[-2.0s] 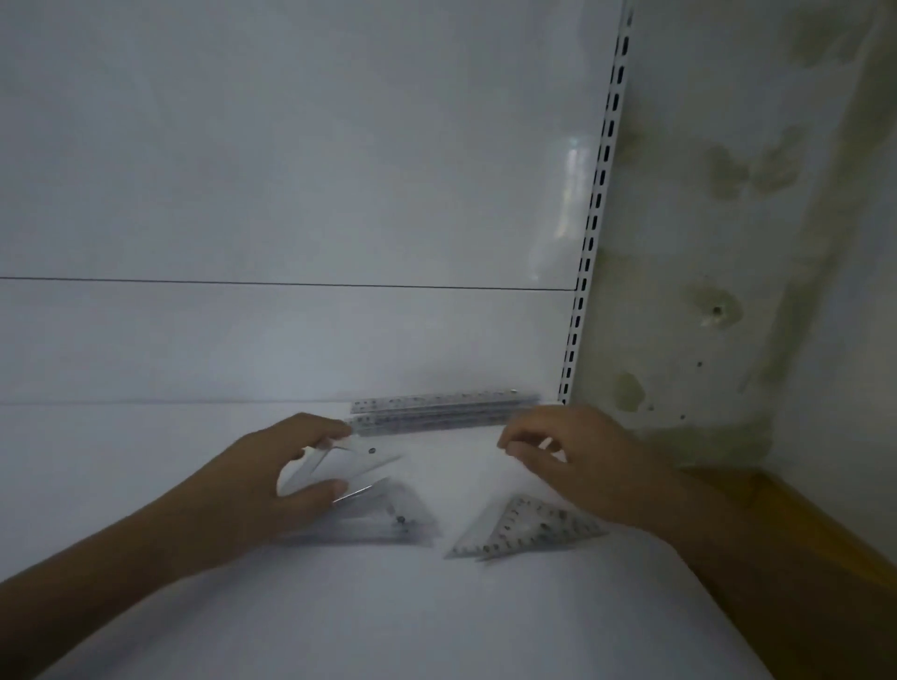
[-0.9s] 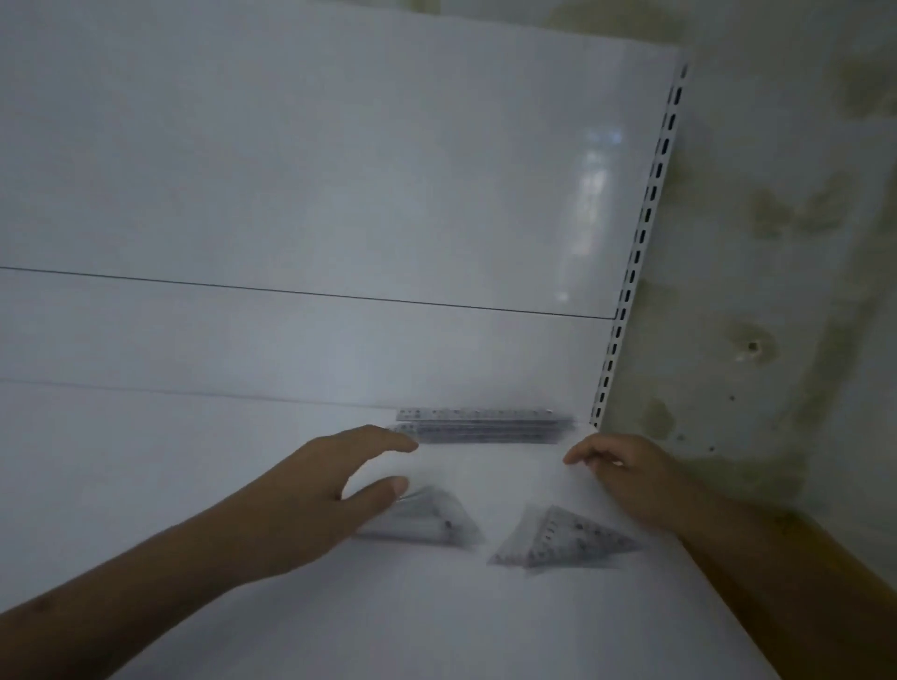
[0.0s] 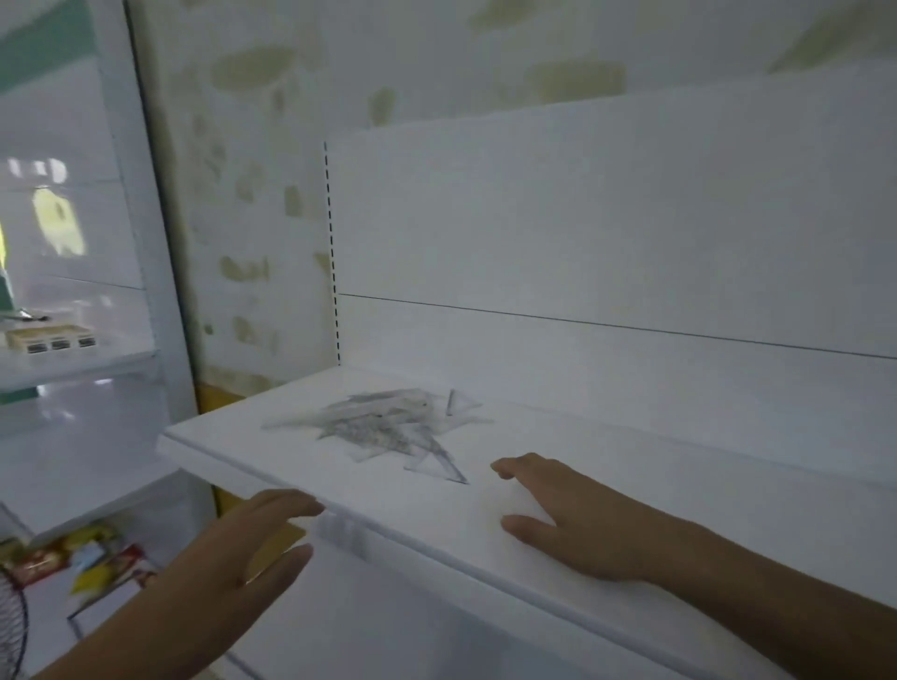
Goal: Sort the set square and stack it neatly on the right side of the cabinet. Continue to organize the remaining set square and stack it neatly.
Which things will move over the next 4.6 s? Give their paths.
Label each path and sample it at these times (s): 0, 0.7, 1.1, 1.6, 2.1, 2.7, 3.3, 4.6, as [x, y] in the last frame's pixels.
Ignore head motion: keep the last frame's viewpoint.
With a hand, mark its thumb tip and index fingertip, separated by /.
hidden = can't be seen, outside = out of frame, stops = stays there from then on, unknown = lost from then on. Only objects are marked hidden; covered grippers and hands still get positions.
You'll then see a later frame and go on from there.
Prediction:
small clear set square: hidden hidden [444, 411] [461, 428] [482, 426] [498, 425] [707, 564] outside
clear straight ruler: hidden hidden hidden hidden [412, 395] [420, 382] [512, 399] outside
left hand: [315, 556]/[330, 470] [361, 399]/[389, 379] [421, 403]/[439, 395] [401, 419]/[427, 413] [404, 392]/[419, 401] [409, 391]/[436, 367] [475, 426]/[500, 397] outside
right hand: [501, 514]/[489, 459] [401, 419]/[394, 394] [451, 389]/[459, 404] [476, 422]/[477, 420] [491, 430]/[488, 420] [502, 437]/[505, 406] [716, 595]/[722, 511] outside

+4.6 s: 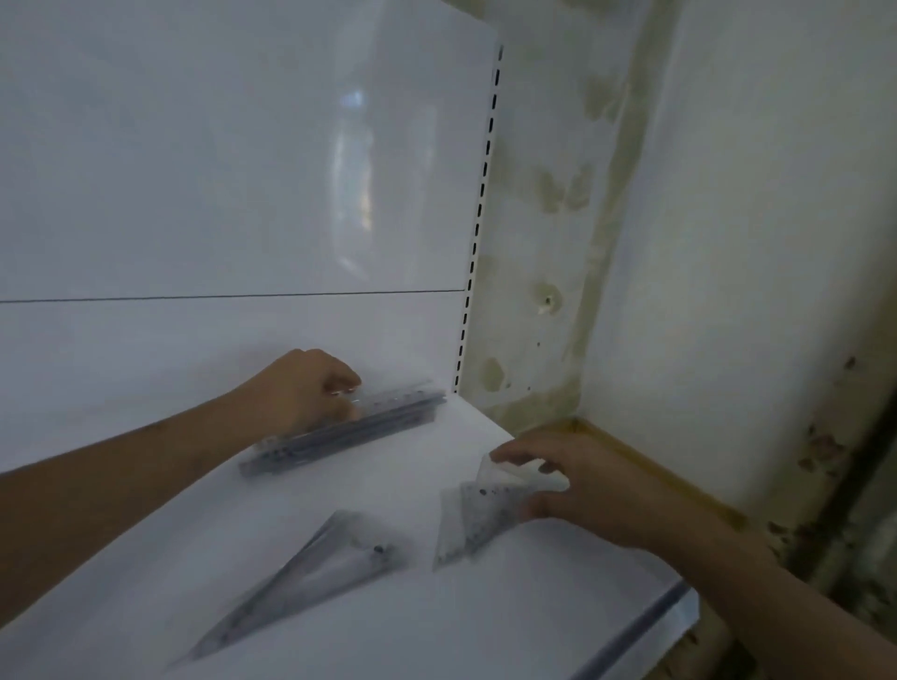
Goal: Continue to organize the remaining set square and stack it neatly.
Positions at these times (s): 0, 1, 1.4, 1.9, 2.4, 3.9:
small clear set square: [502, 491] [479, 511] [472, 516] stops
clear straight ruler: [376, 397] [391, 408] [360, 423] stops
left hand: [357, 408]/[357, 380] [374, 434]/[362, 405] [354, 454]/[306, 393] unknown
right hand: [512, 508]/[486, 451] [481, 530]/[446, 470] [484, 519]/[449, 435] unknown

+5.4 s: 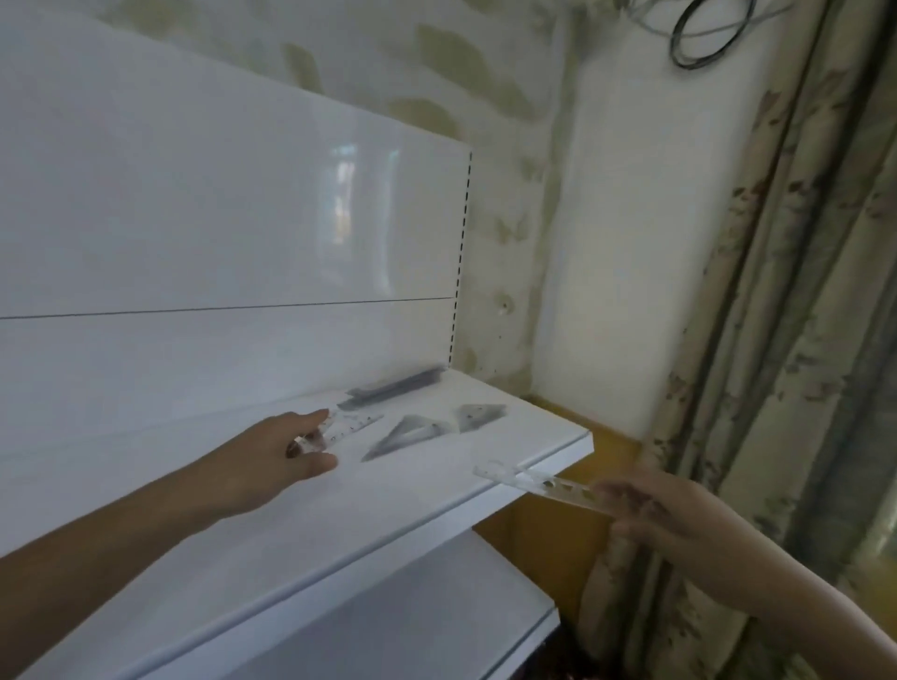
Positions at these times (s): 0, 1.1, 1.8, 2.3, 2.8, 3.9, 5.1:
long numbered set square: [336, 429] [431, 408] [438, 403] hidden hidden hidden hidden
clear straight ruler: [547, 487] [403, 366] [401, 371] hidden hidden hidden hidden
left hand: [337, 450]/[335, 405] [436, 423]/[415, 397] [432, 393]/[402, 391] [148, 562]/[122, 564] unknown
right hand: [602, 523]/[589, 499] [425, 369]/[413, 356] [416, 378]/[397, 359] [308, 441]/[257, 437] outside outside outside

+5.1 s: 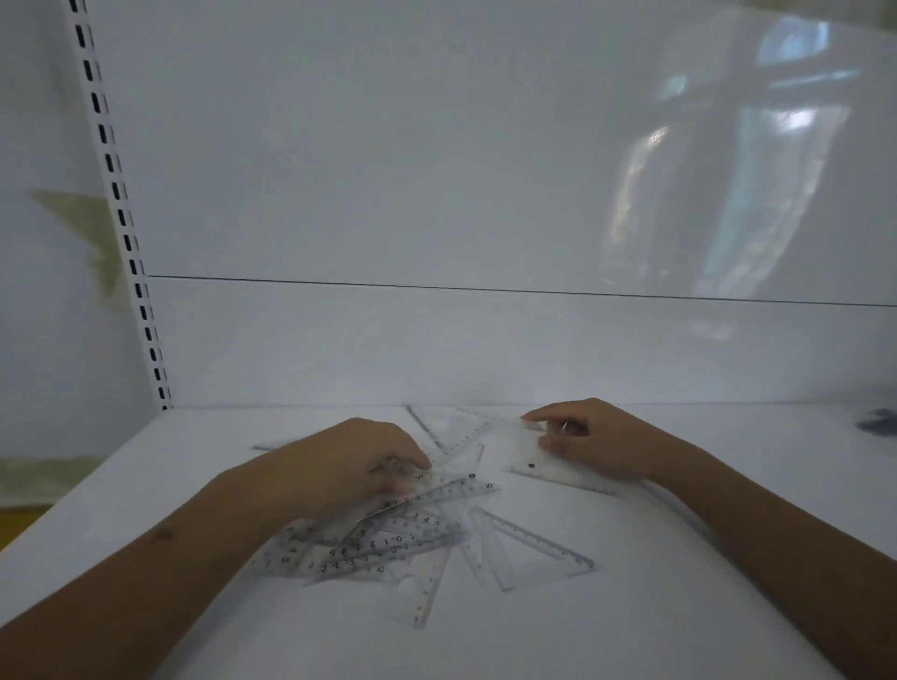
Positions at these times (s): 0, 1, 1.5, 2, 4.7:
clear straight ruler: [505, 418] [511, 423] [510, 430] [507, 429] outside
long numbered set square: [428, 494] [478, 494] [475, 491] [487, 509] outside
clear set square with dark edge: [523, 552] [478, 567] stops
left hand: [415, 479]/[436, 462] [474, 578]/[477, 521] [463, 491]/[435, 449] [491, 512]/[495, 493] outside
right hand: [537, 436]/[521, 418] [545, 438]/[529, 419] [547, 443]/[531, 428] [547, 443]/[531, 431] outside

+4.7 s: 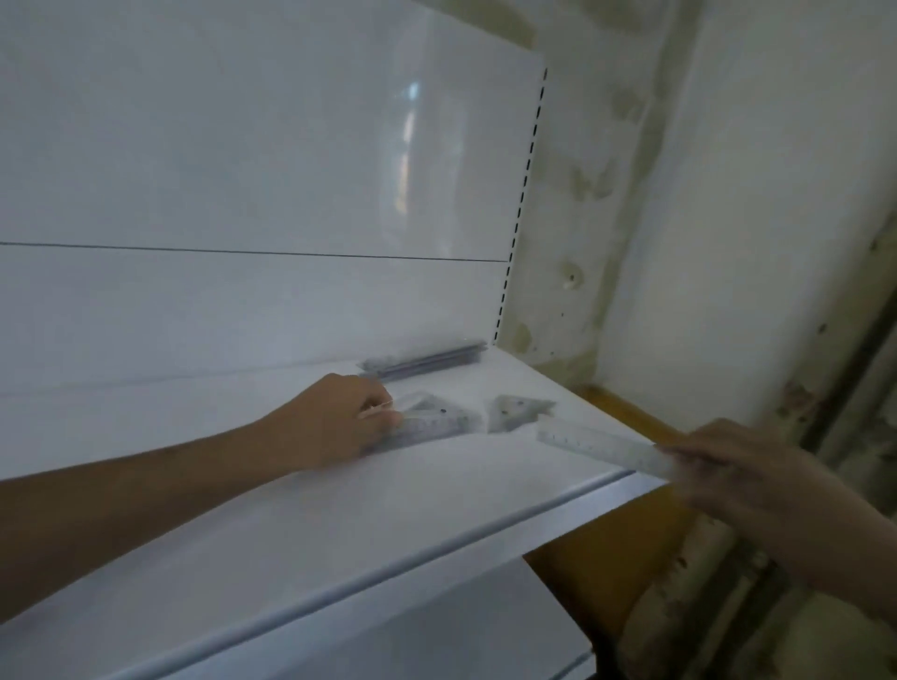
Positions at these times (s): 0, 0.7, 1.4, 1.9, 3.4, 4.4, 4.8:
clear straight ruler: [610, 447] [433, 342] [415, 346] hidden hidden hidden hidden
long numbered set square: [409, 422] [433, 419] stops
isosceles set square with bold numbers: hidden hidden hidden hidden outside outside [317, 447]
long set square with bold numbers: hidden hidden hidden hidden outside outside [523, 538]
left hand: [407, 407]/[382, 425] [433, 432]/[401, 421] [368, 407]/[339, 390] unknown
right hand: [701, 546]/[663, 493] [457, 353]/[444, 335] [441, 359]/[418, 334] outside outside outside/[32, 581] [505, 580]/[500, 476]

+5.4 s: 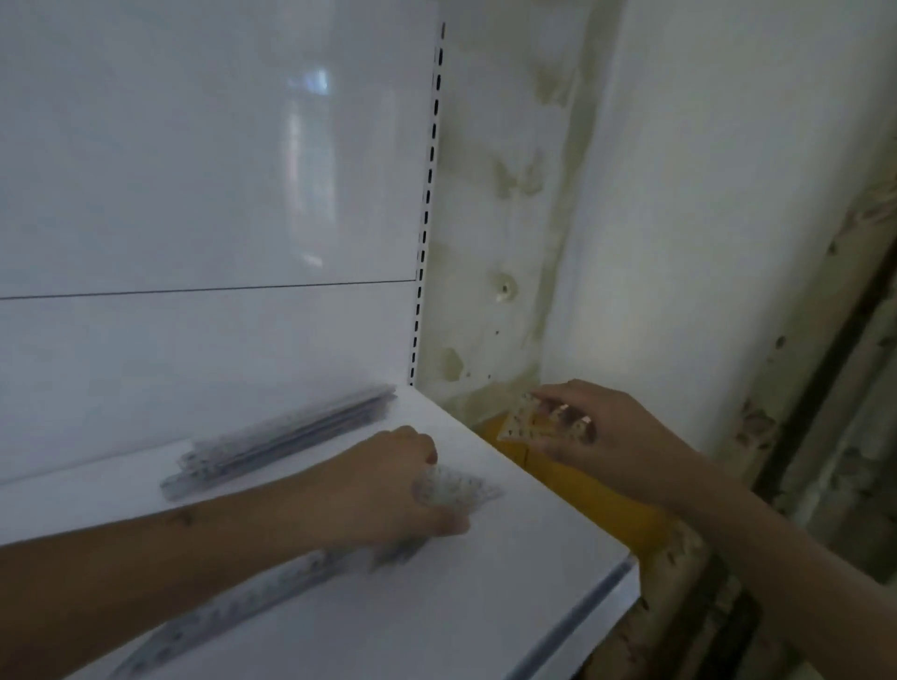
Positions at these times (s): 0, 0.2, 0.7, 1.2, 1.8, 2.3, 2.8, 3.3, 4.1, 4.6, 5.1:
isosceles set square with bold numbers: [451, 494] [450, 491] [431, 487] [427, 502] stops
long set square with bold numbers: [540, 423] [492, 389] [412, 390] [370, 399] [377, 445] [308, 484] [292, 493] [183, 544] outside outside [290, 493]
left hand: [478, 522]/[442, 463] [474, 517]/[432, 480] [464, 498]/[428, 444] [402, 534]/[354, 457] [428, 510]/[371, 488] [250, 586]/[244, 564] [174, 607]/[194, 594] [125, 585]/[142, 536] outside outside [252, 491]/[252, 477]
right hand: [527, 434]/[523, 390] [483, 405]/[473, 360] [396, 413]/[364, 361] [354, 420]/[322, 373] [340, 382]/[311, 359] [312, 504]/[337, 469] [312, 481]/[324, 480] [226, 477]/[137, 526] [69, 563]/[42, 596] [135, 445]/[93, 458] [316, 450]/[270, 441]

